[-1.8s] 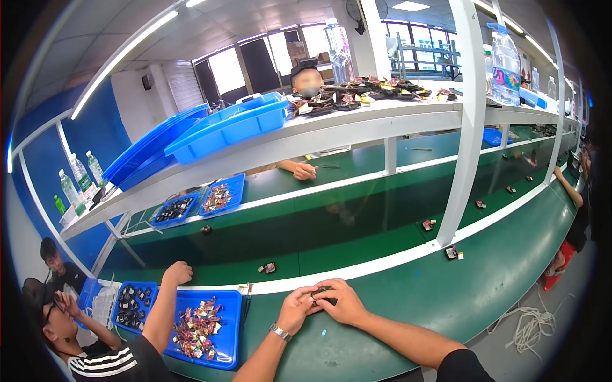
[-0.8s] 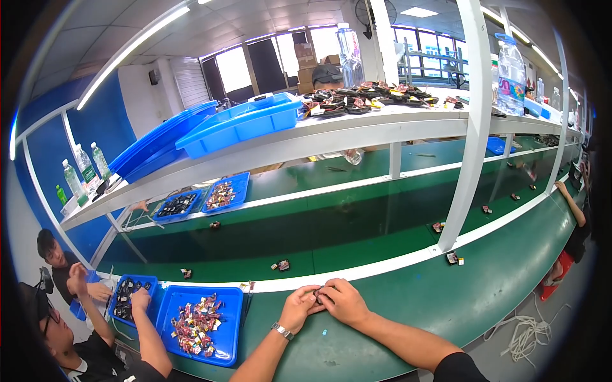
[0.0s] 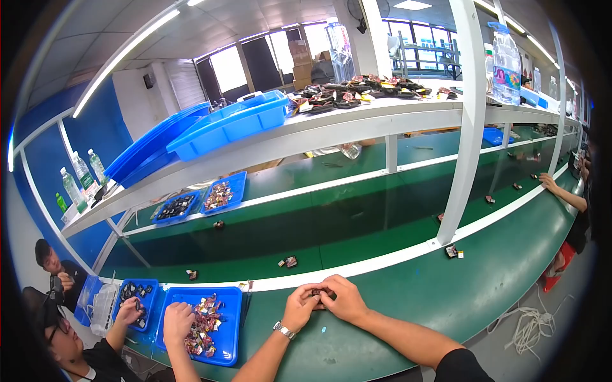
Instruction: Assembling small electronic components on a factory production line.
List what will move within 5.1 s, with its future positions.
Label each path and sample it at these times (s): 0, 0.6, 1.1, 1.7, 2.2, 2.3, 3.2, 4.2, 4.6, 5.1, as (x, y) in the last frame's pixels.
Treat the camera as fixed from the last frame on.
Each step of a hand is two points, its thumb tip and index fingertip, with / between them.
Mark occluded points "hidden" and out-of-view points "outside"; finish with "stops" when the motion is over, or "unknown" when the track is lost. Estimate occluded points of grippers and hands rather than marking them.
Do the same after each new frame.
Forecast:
black electronic module with flex cable: (318, 294) (340, 253) (396, 235) stops
black electronic module with flex cable: (289, 263) (289, 263) (281, 267) (308, 302) (315, 295) stops
left hand: (317, 296)/(319, 286) (311, 291)/(313, 282) (294, 282)/(293, 279) (313, 292)/(320, 285) (314, 297)/(319, 285) (316, 301)/(320, 286) (314, 296)/(319, 287) stops
right hand: (323, 293)/(319, 286) (350, 244)/(351, 239) (304, 264)/(315, 249) (329, 299)/(321, 288) (323, 301)/(321, 295) (323, 299)/(323, 296) (322, 302)/(320, 297) (321, 301)/(317, 295) (318, 299)/(314, 292) (324, 295)/(322, 290)

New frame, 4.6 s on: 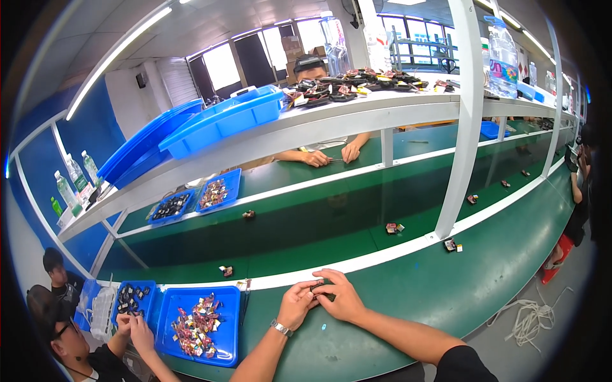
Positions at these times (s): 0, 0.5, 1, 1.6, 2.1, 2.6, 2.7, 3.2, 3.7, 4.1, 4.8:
black electronic module with flex cable: (317, 289) (321, 291) (325, 290) (327, 294) (347, 266) (376, 234) stops
black electronic module with flex cable: (227, 271) (227, 271) (227, 271) (227, 271) (227, 271) (227, 271) (231, 276) (263, 275) (311, 287) (316, 286) (295, 313)
left hand: (312, 292)/(315, 283) (314, 291)/(317, 282) (316, 290)/(320, 281) (317, 291)/(320, 284) (315, 285)/(314, 277) (297, 284)/(299, 285) (292, 284)/(294, 285) (283, 281)/(286, 281) (273, 271)/(263, 263) (256, 269)/(260, 266) (305, 285)/(311, 285)
right hand: (319, 297)/(314, 290) (324, 293)/(322, 287) (325, 291)/(323, 286) (324, 291)/(322, 282) (346, 261)/(345, 256) (269, 276)/(277, 262) (256, 279)/(266, 264) (298, 270)/(300, 255) (332, 287)/(334, 268) (335, 284)/(337, 267) (327, 306)/(318, 285)

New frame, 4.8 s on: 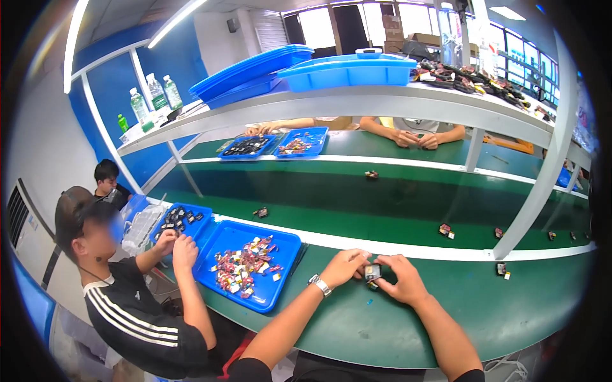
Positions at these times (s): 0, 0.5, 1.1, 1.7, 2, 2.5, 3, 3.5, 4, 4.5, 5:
black electronic module with flex cable: (372, 272) (378, 260) (377, 262) (382, 266) (381, 264) (381, 261) (383, 259) (382, 259) (381, 258) (376, 261) (375, 261)
left hand: (365, 254)/(369, 257) (366, 259)/(373, 255) (369, 267)/(376, 261) (371, 268)/(374, 262) (368, 266)/(374, 259) stops
right hand: (379, 281)/(379, 258) (383, 271)/(382, 256) (379, 278)/(380, 269) (378, 274)/(377, 269) (377, 273)/(376, 269) (376, 273)/(374, 267) (373, 271)/(372, 266) (370, 271)/(370, 265) (368, 271)/(367, 263) (377, 266)/(377, 262) (375, 269)/(376, 261)

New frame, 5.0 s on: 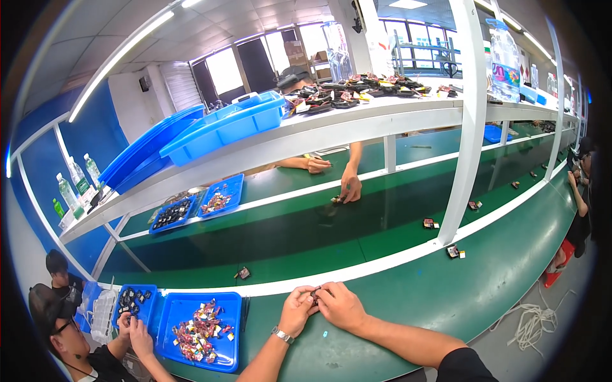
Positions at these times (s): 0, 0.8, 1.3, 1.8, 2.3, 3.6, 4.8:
black electronic module with flex cable: (316, 296) (319, 299) (317, 297) (314, 296) (327, 261) (359, 254) (359, 254)
black electronic module with flex cable: (243, 273) (243, 273) (243, 273) (243, 273) (243, 273) (310, 326) (315, 312)
left hand: (311, 297)/(313, 289) (313, 296)/(313, 291) (310, 299)/(312, 291) (312, 297)/(313, 288) (297, 288)/(298, 285) (318, 301)/(328, 304) (321, 308)/(326, 295)
right hand: (321, 301)/(319, 294) (322, 297)/(323, 291) (320, 301)/(321, 296) (320, 301)/(322, 294) (340, 259)/(345, 239) (334, 315)/(321, 289) (330, 311)/(329, 308)

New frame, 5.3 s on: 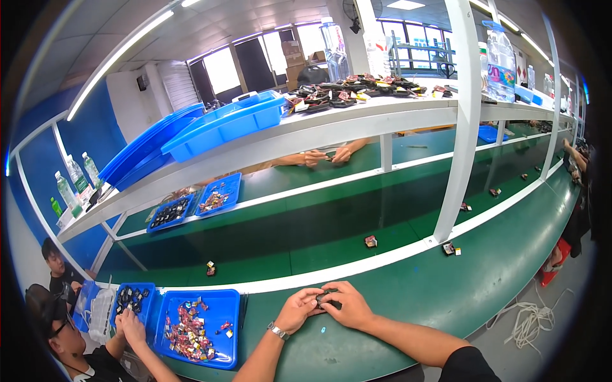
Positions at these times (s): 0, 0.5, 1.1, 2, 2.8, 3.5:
black electronic module with flex cable: (322, 299) (321, 299) (321, 295) (320, 299) (322, 300) (340, 250)
left hand: (317, 300)/(322, 292) (316, 301)/(320, 293) (315, 299)/(318, 291) (316, 298)/(320, 289) (318, 300)/(319, 293) (302, 286)/(302, 285)
right hand: (325, 306)/(323, 301) (323, 306)/(320, 301) (321, 305)/(316, 300) (324, 301)/(325, 295) (325, 301)/(323, 294) (347, 242)/(347, 237)

